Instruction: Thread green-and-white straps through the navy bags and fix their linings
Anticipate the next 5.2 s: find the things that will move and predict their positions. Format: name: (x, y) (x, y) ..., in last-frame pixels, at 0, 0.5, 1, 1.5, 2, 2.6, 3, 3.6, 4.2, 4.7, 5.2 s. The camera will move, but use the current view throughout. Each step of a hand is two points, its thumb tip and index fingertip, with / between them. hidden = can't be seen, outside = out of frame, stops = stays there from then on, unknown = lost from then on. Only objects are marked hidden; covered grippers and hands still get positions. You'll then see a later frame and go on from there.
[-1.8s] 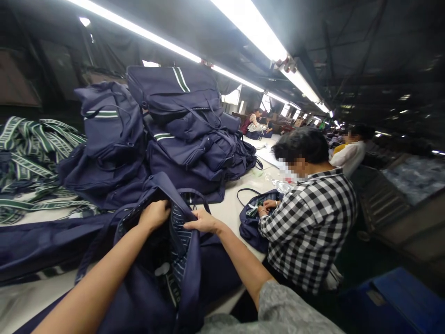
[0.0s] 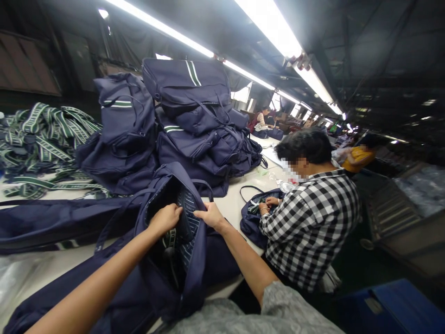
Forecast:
navy duffel bag with patterned lining: (163, 258) (160, 257) (159, 256) (159, 257) (153, 257) (153, 263) (152, 261) (154, 258) stops
left hand: (182, 210)/(179, 218) (177, 213)/(174, 215) (179, 207)/(172, 214) (173, 210)/(170, 218) (170, 214)/(165, 222) (177, 208)/(178, 215) (176, 211)/(176, 214) (184, 217)/(180, 220) (175, 215)/(175, 214) (179, 215)/(176, 217) unknown
right hand: (194, 214)/(194, 214) (195, 212)/(195, 214) (179, 206)/(174, 195) (177, 213)/(177, 211) (180, 218)/(176, 221) (191, 234)/(186, 233) (192, 235)/(190, 238) (185, 227)/(185, 228) (187, 225)/(182, 218) (187, 215)/(182, 216) (185, 227)/(184, 230)

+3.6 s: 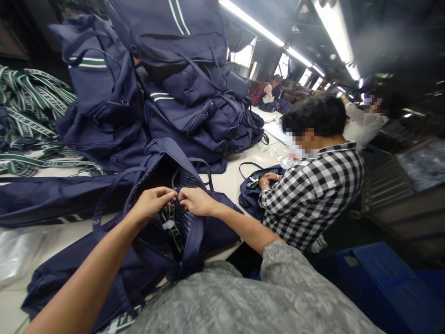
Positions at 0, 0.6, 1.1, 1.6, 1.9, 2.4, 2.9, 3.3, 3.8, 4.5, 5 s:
left hand: (178, 193)/(175, 196) (169, 191)/(169, 191) (173, 192)/(171, 193) unknown
right hand: (181, 203)/(181, 204) (183, 201)/(177, 194) (180, 192)/(176, 192) (180, 204)/(180, 206) (188, 204)/(188, 207) (186, 207)/(187, 208) (184, 208)/(186, 210) (184, 209)/(186, 211) (180, 211)/(183, 213) (179, 211)/(177, 211) (180, 216)/(176, 211)

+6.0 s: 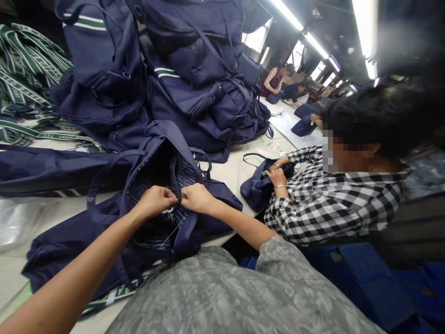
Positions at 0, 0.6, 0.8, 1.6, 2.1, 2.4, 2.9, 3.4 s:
left hand: (177, 201)/(173, 206) (174, 203)/(172, 207) (177, 204)/(173, 207) (189, 197)/(182, 196) (189, 191)/(186, 194) (187, 202)/(186, 199) (185, 197)/(187, 201) (181, 205)/(183, 205)
right hand: (184, 199)/(184, 201) (181, 200)/(181, 201) (181, 200)/(179, 199) (189, 198)/(183, 199) (190, 198)/(187, 200) stops

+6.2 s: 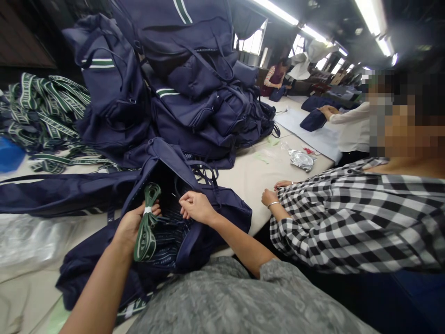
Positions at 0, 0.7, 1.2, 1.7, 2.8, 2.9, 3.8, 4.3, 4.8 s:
navy duffel bag with patterned lining: (160, 228) (155, 232) (156, 231) (158, 229) (178, 200) (175, 209) (161, 228) stops
folded green-and-white strap: (147, 219) (132, 224) (137, 223) (143, 218) hidden hidden (153, 221) (158, 215) (164, 216)
left hand: (152, 203)/(156, 200) (141, 201)/(152, 200) (147, 204)/(155, 202) (153, 200)/(157, 197) unknown
right hand: (181, 204)/(180, 204) (172, 218)/(171, 218) (174, 213)/(174, 214) (174, 217)/(175, 216) (170, 221)/(173, 219) (170, 222)/(172, 220) (171, 219)/(173, 214) (174, 212)/(174, 209) (172, 219)/(172, 217)

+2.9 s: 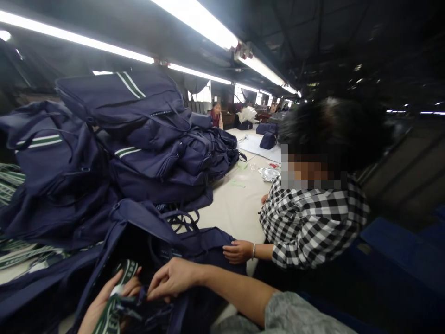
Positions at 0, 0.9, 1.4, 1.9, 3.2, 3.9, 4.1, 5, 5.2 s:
navy duffel bag with patterned lining: (152, 278) (135, 316) (136, 313) (135, 313) (132, 322) (132, 318) (132, 316) (131, 319) (130, 320)
folded green-and-white strap: hidden (123, 310) (130, 297) (138, 295) (138, 308) (146, 302) stops
right hand: (147, 301)/(150, 296) (149, 295)/(150, 287) (150, 283)/(151, 279) (150, 294)/(149, 292) (164, 266)/(162, 270) (165, 264)/(159, 263) (173, 257)/(169, 259) (174, 270)/(175, 274) (177, 269)/(177, 267)

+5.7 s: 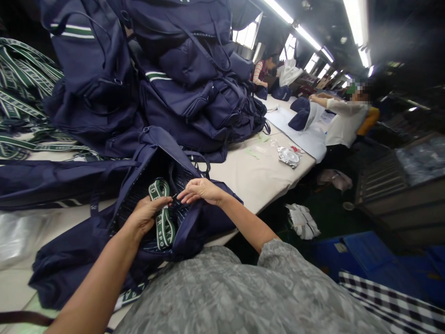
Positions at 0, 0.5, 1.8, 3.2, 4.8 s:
folded green-and-white strap: (163, 212) (156, 206) (161, 206) (160, 207) (164, 214)
left hand: (174, 199)/(168, 198) (169, 196)/(161, 194) (175, 198)/(166, 194) (175, 197)/(164, 194) (178, 205)/(168, 202)
right hand: (182, 190)/(187, 193) (176, 189)/(182, 192) (173, 197)/(174, 197) (175, 198)/(175, 200) (178, 206)/(175, 207)

